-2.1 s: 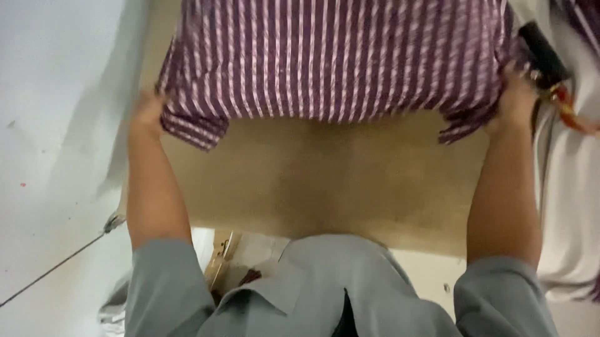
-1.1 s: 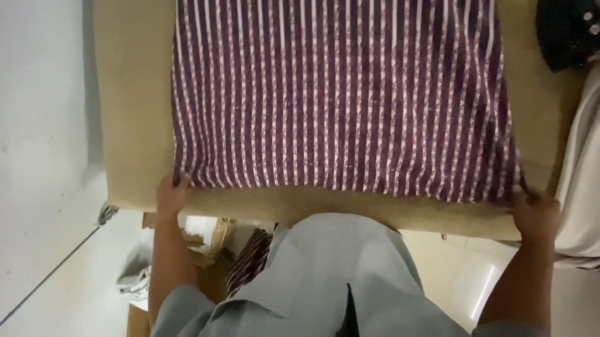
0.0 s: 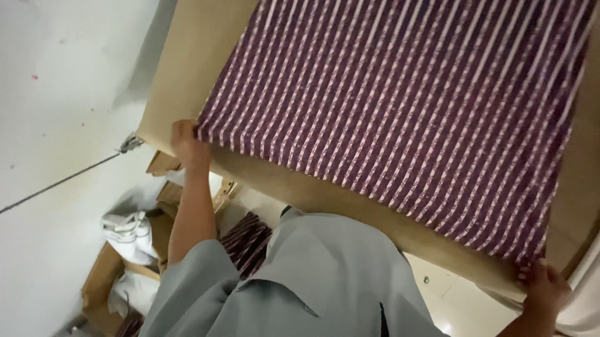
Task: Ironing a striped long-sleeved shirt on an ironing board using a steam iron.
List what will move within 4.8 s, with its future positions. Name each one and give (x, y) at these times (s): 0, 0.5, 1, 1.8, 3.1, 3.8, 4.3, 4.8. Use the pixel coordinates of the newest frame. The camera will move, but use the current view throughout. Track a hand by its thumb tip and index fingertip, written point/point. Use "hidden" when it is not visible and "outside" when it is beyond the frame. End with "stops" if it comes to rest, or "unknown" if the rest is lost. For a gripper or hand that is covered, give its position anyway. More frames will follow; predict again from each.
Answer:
purple and white striped shirt: (398, 103) (399, 104) (397, 118) (399, 120) (399, 119) (405, 115) (374, 106) (389, 87)
left hand: (201, 123)/(199, 123) (187, 121)/(184, 123) (182, 130)/(185, 120) (195, 122)/(195, 119) (192, 126)/(196, 116) (184, 129)/(186, 126) (215, 123)/(189, 130) (254, 145)/(228, 148)
right hand: (541, 257)/(530, 263) (535, 260)/(525, 266) (533, 256)/(532, 264) (522, 250)/(542, 260) (532, 265)/(538, 258) (535, 277)/(530, 269) (558, 249)/(554, 249) outside

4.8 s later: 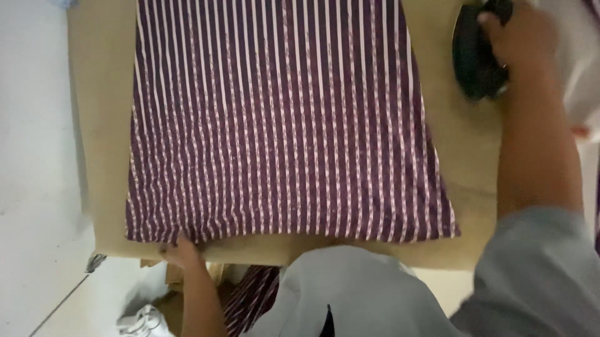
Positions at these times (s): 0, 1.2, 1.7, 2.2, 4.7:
purple and white striped shirt: (281, 122) (278, 136) (282, 146) (280, 150) (287, 155)
black steam iron: (483, 49) (417, 81) (439, 133) (442, 165) (429, 147)
left hand: (177, 232)/(158, 243) (168, 231)/(153, 238) (182, 240)/(159, 245) (189, 228)/(158, 236) (175, 249)/(151, 254)
right hand: (490, 8)/(515, 14) (408, 55)/(429, 45) (430, 111)/(456, 95) (434, 141)/(462, 126) (418, 162)/(438, 141)

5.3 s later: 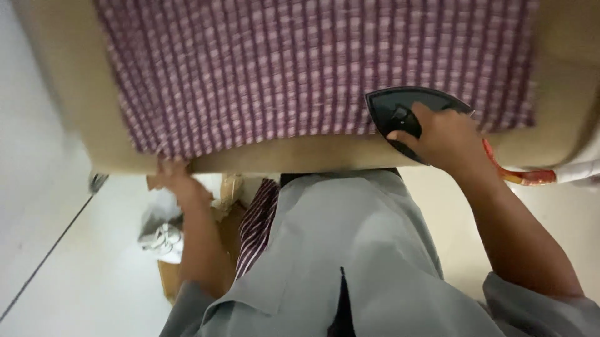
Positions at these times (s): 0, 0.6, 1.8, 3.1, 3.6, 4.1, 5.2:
purple and white striped shirt: (314, 66) (291, 69) (328, 29) (328, 29) (283, 50) (193, 86) (262, 55)
black steam iron: (414, 120) (266, 85) (99, 133) (527, 90) (239, 133) (139, 152) (487, 84)
left hand: (180, 156)/(157, 161) (130, 141)/(125, 145) (140, 199)/(146, 200) (177, 146)/(160, 140) (114, 131)/(111, 128) (42, 185)/(38, 185) (271, 117)/(279, 122)
right hand: (392, 138)/(421, 126) (262, 83)/(272, 59) (91, 143)/(73, 114) (533, 70)/(539, 81) (226, 153)/(245, 133) (128, 164)/(132, 144) (501, 55)/(517, 68)

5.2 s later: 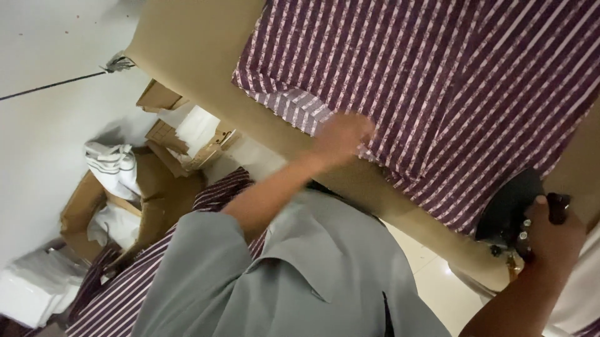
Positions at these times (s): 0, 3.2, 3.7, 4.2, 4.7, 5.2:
purple and white striped shirt: (417, 89) outside (385, 20) (386, 31) (405, 54) (408, 86)
black steam iron: (516, 213) outside (290, 41) (239, 71) (360, 108) (283, 103)
left hand: (369, 133)/(368, 140) (229, 79)/(228, 79) (223, 78)/(224, 93) (165, 85)/(178, 101) (239, 81)/(234, 77) (189, 67)/(189, 76)
right hand: (541, 201)/(540, 215) outside (260, 20)/outside (206, 70)/(221, 47) (332, 87)/(360, 85) (244, 99)/(265, 90)

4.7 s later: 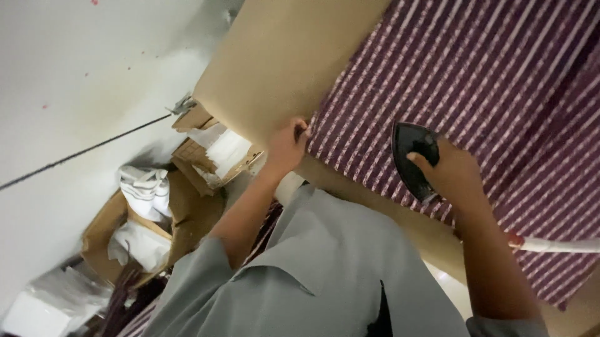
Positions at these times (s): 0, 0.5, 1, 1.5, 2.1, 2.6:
purple and white striped shirt: (473, 117) (459, 135) (459, 135) (457, 130) (445, 134) (401, 172)
black steam iron: (418, 159) (342, 151) (356, 142) (557, 254) outside outside
left hand: (306, 133)/(302, 128) (265, 123)/(261, 129) (248, 152)/(248, 148) (286, 115)/(280, 115) (228, 166)/(222, 159) (284, 225)/(278, 224)
right hand: (408, 152)/(432, 149) (317, 156)/(334, 144) (335, 140)/(351, 121) (592, 257)/outside (498, 319)/(501, 323) (417, 318)/(414, 321)

